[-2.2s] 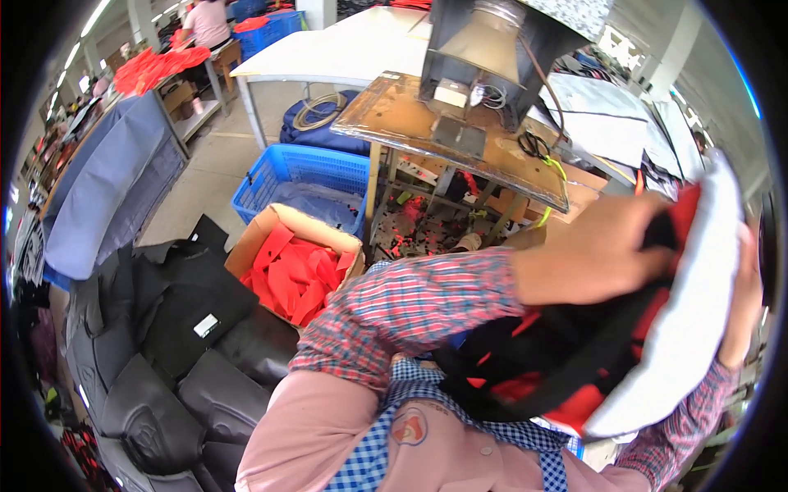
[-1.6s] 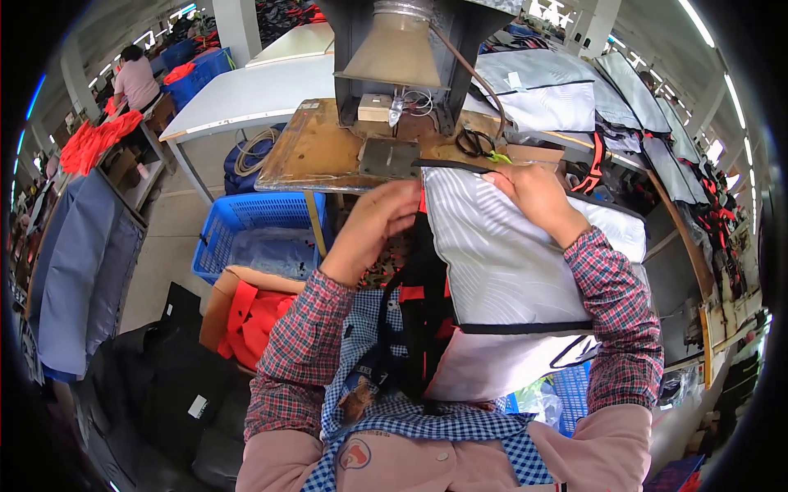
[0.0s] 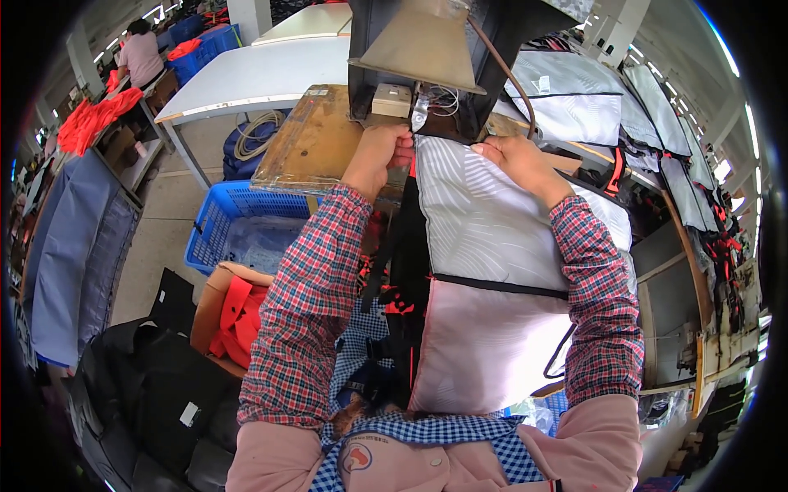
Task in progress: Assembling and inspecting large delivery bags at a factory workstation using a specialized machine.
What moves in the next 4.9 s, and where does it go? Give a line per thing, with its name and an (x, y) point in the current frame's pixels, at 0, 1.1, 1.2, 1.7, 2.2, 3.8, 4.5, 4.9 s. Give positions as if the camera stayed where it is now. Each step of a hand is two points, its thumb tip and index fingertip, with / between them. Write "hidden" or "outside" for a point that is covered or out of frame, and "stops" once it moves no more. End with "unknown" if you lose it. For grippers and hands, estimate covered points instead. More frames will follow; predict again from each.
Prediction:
large silver-gray delivery bag with black and red trim: (499, 264) (512, 270) (520, 278) (655, 380) (586, 410) hidden (460, 321) (463, 288)
left hand: (403, 127)/(409, 135) (315, 187)/(311, 204) (347, 232)/(338, 241) (542, 401)/(555, 379) (529, 442)/(552, 423) outside (398, 168)/(406, 183) (385, 140)/(393, 147)
right hand: (478, 149)/(486, 152) (495, 148)/(503, 151) (516, 155)/(523, 157) unknown

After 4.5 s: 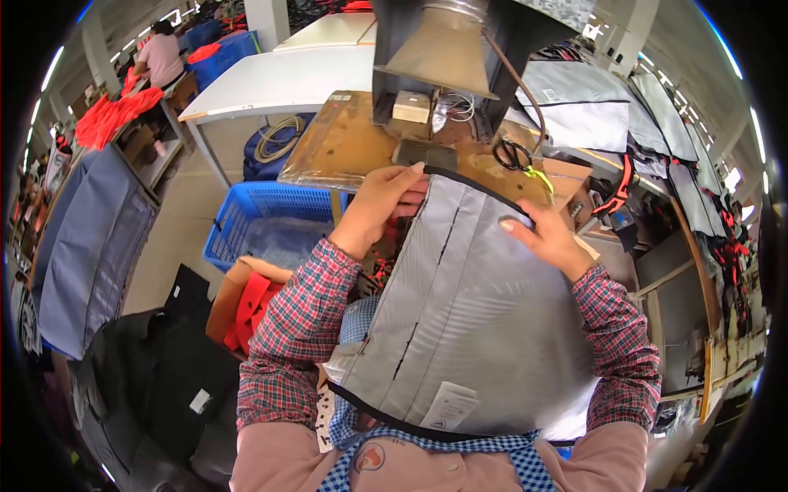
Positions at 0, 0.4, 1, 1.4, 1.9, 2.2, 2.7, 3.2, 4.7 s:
large silver-gray delivery bag with black and red trim: (474, 307) (477, 280) (477, 271) (478, 268) (476, 269) (477, 265) (472, 275) (531, 340) (518, 313)
left hand: (420, 165)/(426, 180) (408, 141)/(414, 149) (413, 133)/(416, 142) (415, 126)/(417, 135) (347, 96)/(355, 102) (277, 148)/(285, 155) (276, 281)/(271, 268) (464, 327)/(508, 317) (423, 185)/(429, 186)
right hand: (505, 225)/(517, 214) (505, 193)/(514, 187) (493, 185)/(505, 176) (494, 182)/(507, 169) (505, 177)/(515, 170) (502, 173)/(513, 165) (496, 181)/(507, 176) (552, 282)/(558, 247) (518, 209)/(518, 200)

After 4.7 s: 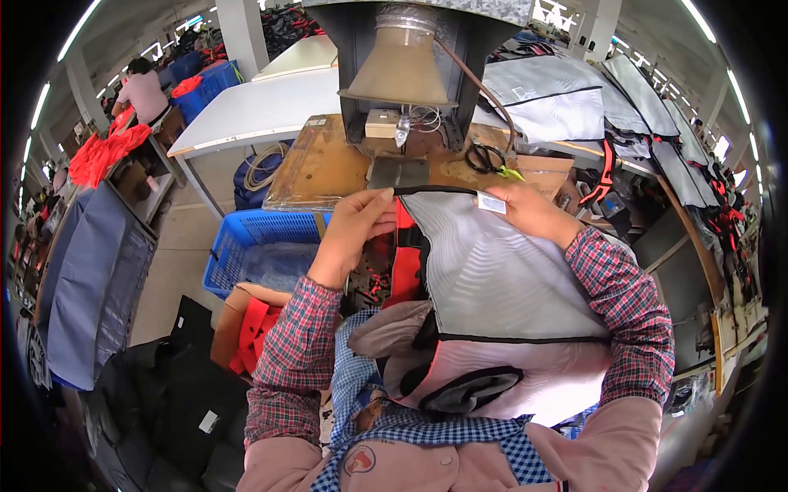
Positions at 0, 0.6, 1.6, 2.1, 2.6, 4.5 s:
large silver-gray delivery bag with black and red trim: (499, 307) (486, 276) (481, 261) (492, 258) (483, 258) hidden
left hand: (390, 196)/(398, 197) (389, 165)/(393, 170) (386, 151)/(391, 153) (349, 134)/(354, 136) (306, 172)/(307, 176) (281, 401)/(288, 401)
right hand: (487, 208)/(486, 199) (471, 180)/(474, 175) (467, 164)/(469, 162) (484, 159)/(486, 159) (475, 156)/(480, 155) outside

